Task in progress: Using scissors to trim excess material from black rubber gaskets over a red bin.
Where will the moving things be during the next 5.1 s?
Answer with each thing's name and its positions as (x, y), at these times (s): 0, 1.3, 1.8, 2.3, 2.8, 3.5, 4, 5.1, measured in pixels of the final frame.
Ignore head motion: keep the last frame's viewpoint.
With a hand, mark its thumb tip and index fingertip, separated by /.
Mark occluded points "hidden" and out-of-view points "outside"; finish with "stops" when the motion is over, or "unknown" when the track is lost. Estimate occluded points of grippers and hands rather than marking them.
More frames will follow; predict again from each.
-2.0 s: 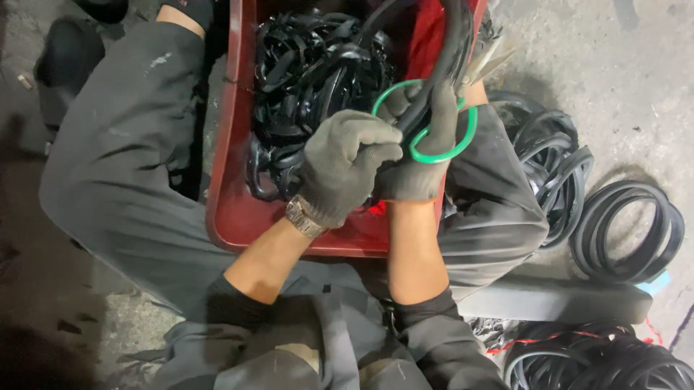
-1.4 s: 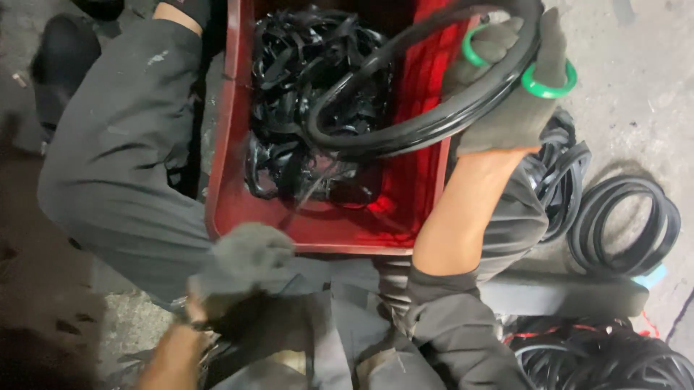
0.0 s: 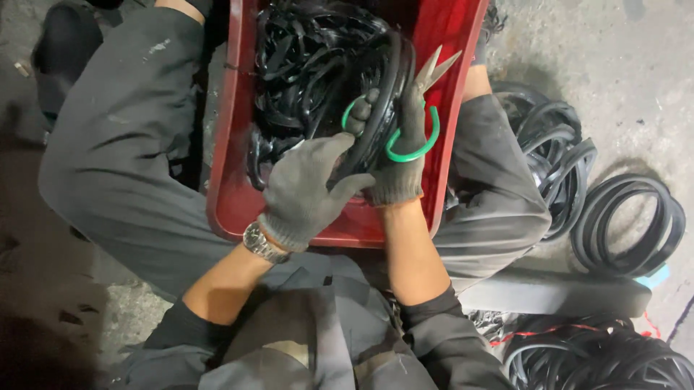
green-handled scissors: (406, 106) (542, 42) (439, 103) (467, 80) (475, 67) (407, 66) (412, 71) (421, 144)
black rubber ring gasket: (374, 108) (455, 67) (398, 107) (394, 106) (401, 90) (365, 108) (372, 108) (354, 90)
left hand: (372, 175)/(353, 141) (363, 199)/(340, 159) (364, 163)/(369, 155) (323, 212)/(330, 208) (369, 185)/(338, 153) (330, 206)/(325, 217) (333, 152)/(339, 150) (318, 22)/(377, 17)
right hand: (422, 85)/(377, 95) (597, 17)/(543, 34) (446, 83)/(417, 73) (483, 46)/(458, 38) (494, 33)/(471, 29) (415, 42)/(391, 14) (423, 33)/(387, 22) (396, 157)/(400, 153)

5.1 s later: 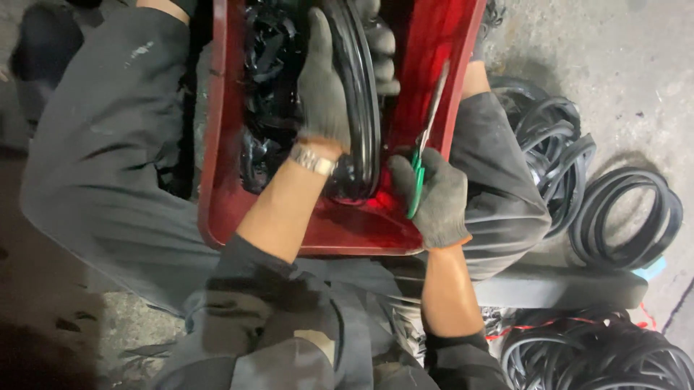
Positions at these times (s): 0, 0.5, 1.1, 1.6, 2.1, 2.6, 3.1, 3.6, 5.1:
green-handled scissors: (423, 146) (418, 144) (401, 150) (444, 161) (398, 181) (384, 173) (384, 169) (388, 173) (383, 155)
black rubber ring gasket: (352, 92) (356, 83) (360, 92) (330, 100) (344, 102) (341, 104) (338, 104) stops
left hand: (312, 18)/(377, 10) (298, 20)/(354, 22) (331, 56)/(392, 57) (307, 92)/(380, 108) (318, 54)/(372, 58) (323, 56)/(376, 61) (324, 62)/(377, 66) (325, 66)/(378, 71) (331, 72)/(380, 89)
right hand: (397, 161)/(400, 154) (380, 162)/(413, 148) (375, 167)/(389, 158) (415, 176)/(414, 164) (395, 194)/(407, 181) (377, 194)/(397, 173) (373, 190)/(397, 172) (380, 190)/(398, 177) (373, 176)/(394, 170)

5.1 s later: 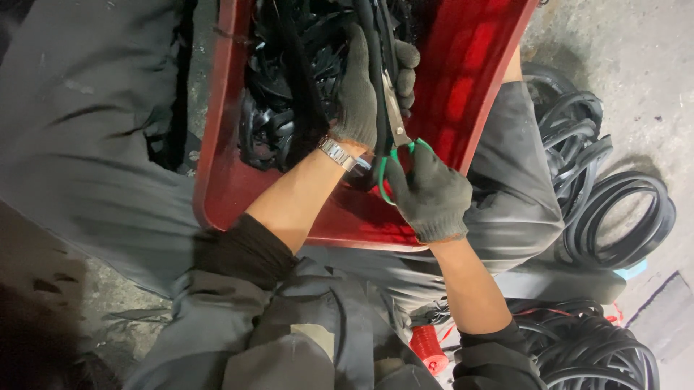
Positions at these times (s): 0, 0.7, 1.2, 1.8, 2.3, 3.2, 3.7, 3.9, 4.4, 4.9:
green-handled scissors: (399, 138) (397, 133) (397, 141) (401, 127) (403, 144) (405, 152) (400, 137) (403, 135) (403, 147) (406, 132)
black rubber ring gasket: (352, 74) (355, 71) (353, 76) (357, 74) (356, 71) (374, 74) stops
left hand: (356, 30)/(410, 60) (357, 33)/(408, 68) (352, 26)/(406, 61) (370, 35)/(412, 63) (350, 32)/(411, 46) (385, 29)/(451, 54) (380, 23)/(430, 55) (382, 15)/(432, 54) (382, 31)/(430, 64) (380, 36)/(431, 67)

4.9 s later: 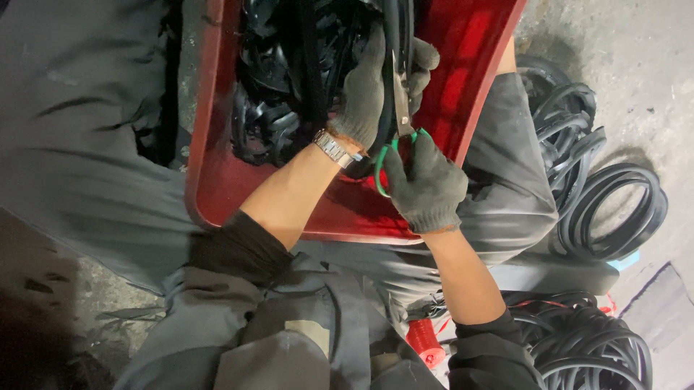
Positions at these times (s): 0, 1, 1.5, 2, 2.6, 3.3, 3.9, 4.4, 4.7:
left hand: (379, 29)/(430, 61) (364, 10)/(421, 37) (367, 14)/(422, 44) (372, 16)/(425, 48) (384, 33)/(429, 63) (369, 25)/(429, 50) (371, 27)/(436, 42) (376, 36)/(414, 58) (383, 38)/(432, 59)
right hand: (386, 149)/(411, 144) (385, 153)/(403, 147) (378, 155)/(404, 146) (386, 145)/(407, 137) (385, 144)/(412, 143) (397, 154)/(415, 158) (387, 153)/(415, 150) stops

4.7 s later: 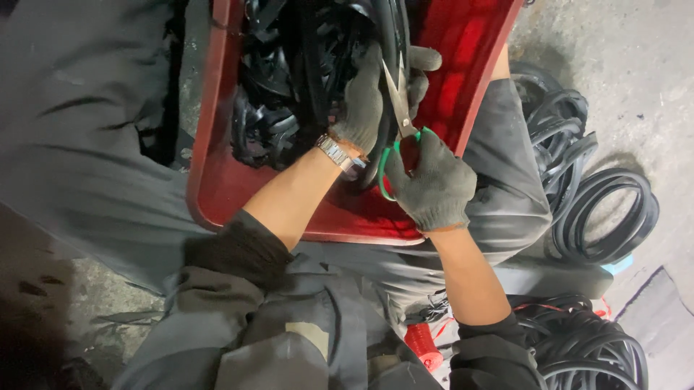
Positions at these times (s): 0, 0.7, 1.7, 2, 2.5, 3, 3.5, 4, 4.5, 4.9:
green-handled scissors: (406, 127) (409, 108) (418, 177) (390, 157) (389, 150) (393, 138) (391, 151) (392, 133) (399, 141) (398, 130)
left hand: (377, 41)/(425, 62) (384, 42)/(428, 58) (350, 5)/(428, 10) outside/(409, 4) outside/(385, 27) outside/(399, 37) (345, 1)/(401, 28) (353, 6)/(398, 55) (349, 0)/(422, 22) (359, 20)/(428, 38)
right hand: (391, 148)/(414, 148) (398, 130)/(415, 131) (412, 195)/(414, 177) (380, 176)/(398, 172) (376, 171)/(400, 164) (380, 158)/(404, 150) (382, 170)/(402, 163) (377, 158)/(406, 148) (390, 158)/(409, 156) (385, 152)/(410, 153)

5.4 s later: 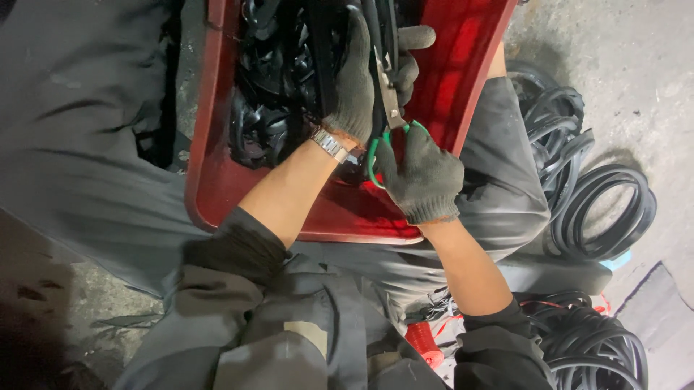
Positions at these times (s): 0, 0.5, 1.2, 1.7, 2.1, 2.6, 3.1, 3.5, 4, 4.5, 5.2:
green-handled scissors: (395, 119) (400, 131) (403, 108) (398, 143) (409, 163) (397, 140) (400, 135) (402, 136) (402, 120) (410, 123) (411, 105)
black rubber ring gasket: (362, 74) (366, 77) (366, 76) (362, 67) (376, 70) (369, 68) (368, 72) (372, 72) stops
left hand: (358, 21)/(417, 40) (370, 32)/(423, 57) (370, 37)/(415, 59) outside/(398, 24) outside/(424, 80) (369, 20)/(429, 19) (371, 19)/(425, 23) (376, 28)/(434, 34) (378, 34)/(431, 39) (378, 34)/(431, 47) (384, 44)/(426, 56)
right hand: (378, 142)/(408, 136) (388, 151)/(410, 153) (391, 132)/(411, 128) (390, 162)/(409, 164) (392, 180)/(411, 169) (379, 161)/(409, 158) (385, 155)/(408, 150) (385, 155)/(409, 154) (383, 145)/(414, 140) (396, 143)/(413, 146) (393, 131)/(422, 127)

